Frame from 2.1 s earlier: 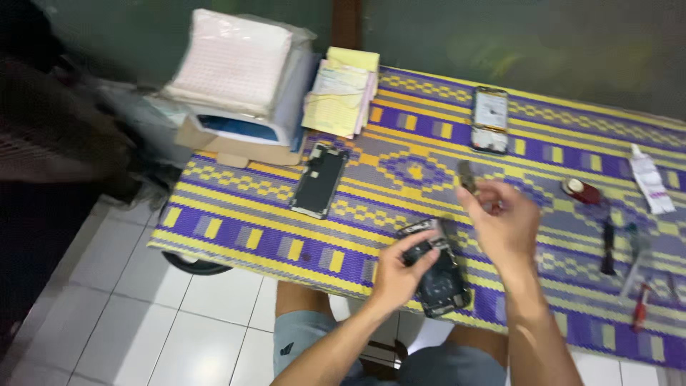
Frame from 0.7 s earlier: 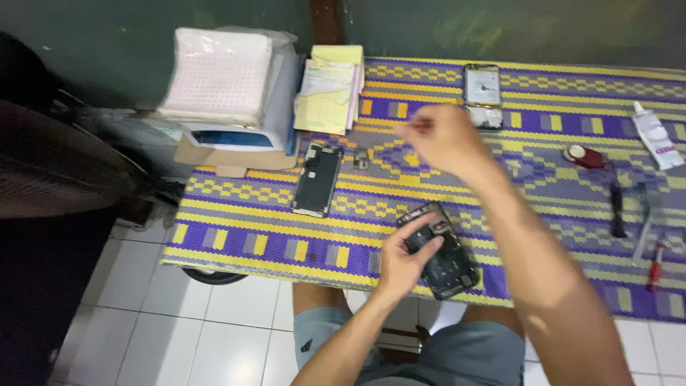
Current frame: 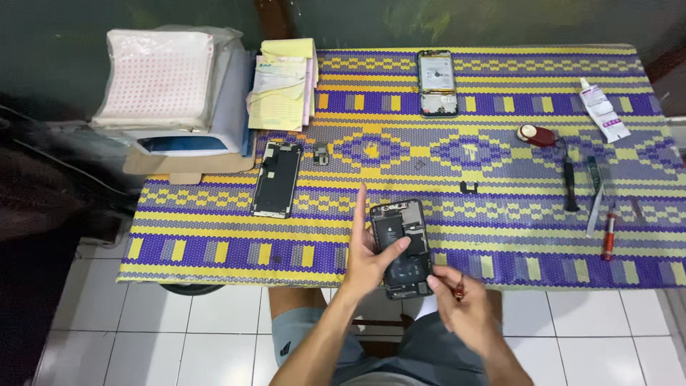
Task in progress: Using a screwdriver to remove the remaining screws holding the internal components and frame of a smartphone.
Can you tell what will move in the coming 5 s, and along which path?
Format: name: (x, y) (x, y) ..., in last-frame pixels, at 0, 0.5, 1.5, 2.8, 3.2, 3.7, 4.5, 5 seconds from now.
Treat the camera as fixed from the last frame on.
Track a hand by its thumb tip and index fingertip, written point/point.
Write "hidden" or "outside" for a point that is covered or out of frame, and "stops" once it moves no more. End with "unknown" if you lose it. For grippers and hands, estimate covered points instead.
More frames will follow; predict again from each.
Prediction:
opened black smartphone chassis: (402, 249) (396, 254) (400, 274) (401, 281) stops
thick dark red screwdriver: (459, 289) (458, 281) (457, 256) (462, 301) (476, 270) (473, 267) stops
left hand: (407, 243)/(362, 192) (406, 258)/(412, 237) (418, 293)/(406, 209) (414, 284)/(409, 230) (418, 282)/(409, 236) stops
right hand: (432, 286)/(425, 276) (448, 274)/(441, 265) (429, 249)/(422, 243) (426, 278)/(423, 268) (433, 262)/(442, 248) (430, 256)/(432, 242) (424, 261)/(430, 246) (430, 261)/(428, 240)

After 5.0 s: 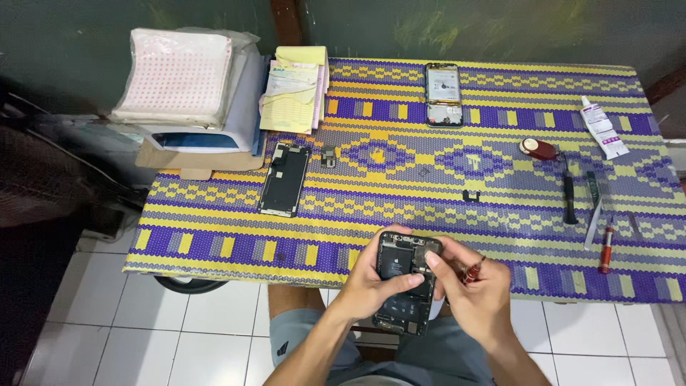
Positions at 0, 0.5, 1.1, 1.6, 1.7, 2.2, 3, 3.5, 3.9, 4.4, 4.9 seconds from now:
opened black smartphone chassis: (405, 283) (407, 283) (408, 283) (411, 284) (412, 285) (414, 282) (414, 280) (415, 280) (401, 262) (387, 234) (395, 251)
thick dark red screwdriver: (472, 272) (476, 272) (475, 269) (474, 269) (475, 269) (473, 275) (460, 280) (458, 277) (474, 260) (456, 280) (477, 257)
left hand: (419, 282)/(411, 240) (420, 282)/(411, 241) (423, 281)/(415, 240) (426, 281)/(418, 240) (427, 282)/(418, 240) (429, 278)/(423, 241) (431, 276)/(427, 240) (430, 274)/(426, 240) (418, 258)/(396, 211) (389, 227)/(366, 192) (341, 255)/(397, 234)
right hand: (433, 263)/(431, 243) (429, 266)/(432, 246) (431, 258)/(434, 244) (436, 262)/(434, 242) (437, 261)/(435, 242) (432, 267)/(443, 233) (430, 263)/(443, 237) (430, 260)/(441, 234) (447, 243)/(445, 219) (426, 274)/(415, 268) (455, 246)/(448, 268)

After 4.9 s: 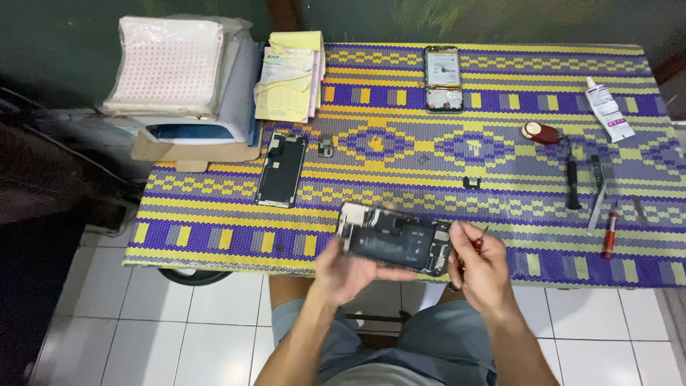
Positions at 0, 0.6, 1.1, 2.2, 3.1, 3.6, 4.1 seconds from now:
opened black smartphone chassis: (394, 240) (408, 294) (398, 258) (392, 258) (388, 256) (391, 258) (391, 264)
thick dark red screwdriver: (477, 244) (503, 243) outside (616, 193) (609, 192) stops
slim orange-red screwdriver: (609, 235) (609, 235) hidden hidden hidden (454, 250) (438, 236)
left hand: (339, 245)/(396, 223) (404, 290)/(437, 250) (385, 243)/(396, 204) (401, 250)/(400, 218) (390, 247)/(395, 216) (390, 245)/(396, 216) (405, 252)/(399, 223)
right hand: (455, 234)/(448, 256) (437, 244)/(437, 254) (644, 212)/(628, 185) (615, 217)/(623, 228) (628, 232)/(620, 234) (426, 259)/(429, 228) (410, 238)/(412, 222)

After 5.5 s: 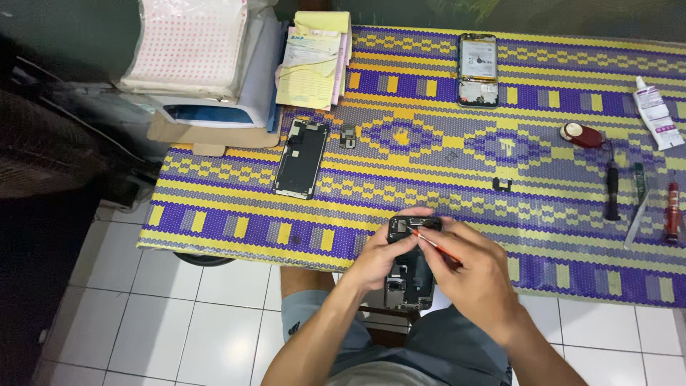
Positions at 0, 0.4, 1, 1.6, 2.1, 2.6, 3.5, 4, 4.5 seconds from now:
left hand: (420, 240)/(433, 219) (420, 240)/(432, 217) (421, 250)/(418, 223) (432, 258)/(431, 232) (423, 251)/(421, 236) (435, 257)/(431, 234) (431, 254)/(429, 233) (433, 256)/(430, 234) (434, 258)/(433, 234)
right hand: (424, 247)/(420, 234) (420, 244)/(414, 230) (416, 229)/(420, 245) (418, 222)/(410, 235) (415, 221)/(410, 234) (422, 227)/(419, 245) (420, 226)/(413, 235) (414, 223)/(412, 235) (415, 228)/(409, 230)

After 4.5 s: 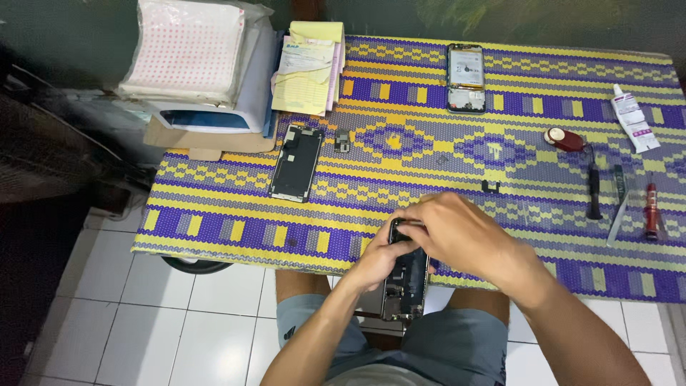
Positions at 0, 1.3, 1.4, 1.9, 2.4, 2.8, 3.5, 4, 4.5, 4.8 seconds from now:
opened black smartphone chassis: (405, 270) (406, 271) (402, 271) (378, 297) (362, 294) (358, 295) (390, 273) stops
slim orange-red screwdriver: hidden (437, 221) (442, 216) (377, 201) hidden hidden (392, 249) (390, 248) hidden hidden
left hand: (428, 257)/(426, 234) (431, 258)/(428, 230) (434, 260)/(429, 235) (399, 289)/(391, 264) (379, 283)/(372, 253) (380, 280)/(373, 255) (393, 237)/(401, 234) (391, 234)/(402, 233) (391, 232)/(402, 234) (393, 237)/(403, 234)
right hand: (409, 228)/(403, 231) (418, 227)/(405, 221) (425, 221)/(407, 211) (377, 209)/(363, 200) (366, 222)/(348, 205) (368, 215)/(343, 201) (399, 265)/(388, 246) (392, 260)/(383, 248) (401, 259)/(385, 254) (390, 248)/(394, 254)

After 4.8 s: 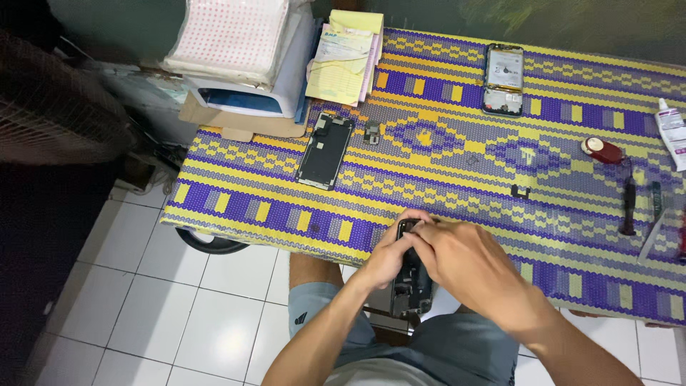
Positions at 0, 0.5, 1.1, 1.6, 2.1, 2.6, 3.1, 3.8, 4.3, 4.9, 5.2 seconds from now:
slim orange-red screwdriver: hidden hidden hidden (455, 235) (460, 250) (453, 250) (458, 258) hidden hidden hidden hidden
left hand: (420, 232)/(430, 231) (418, 239)/(427, 229) (418, 239)/(429, 231) (428, 243)/(428, 227) stops
right hand: (418, 242)/(420, 249) (417, 240)/(406, 241) (422, 240)/(411, 247) (444, 238)/(425, 233) (447, 255)/(438, 243) (439, 253)/(428, 242) (439, 253)/(426, 242) (436, 239)/(433, 250) (433, 243)/(426, 253) (439, 245)/(429, 248) (438, 246)/(430, 252)

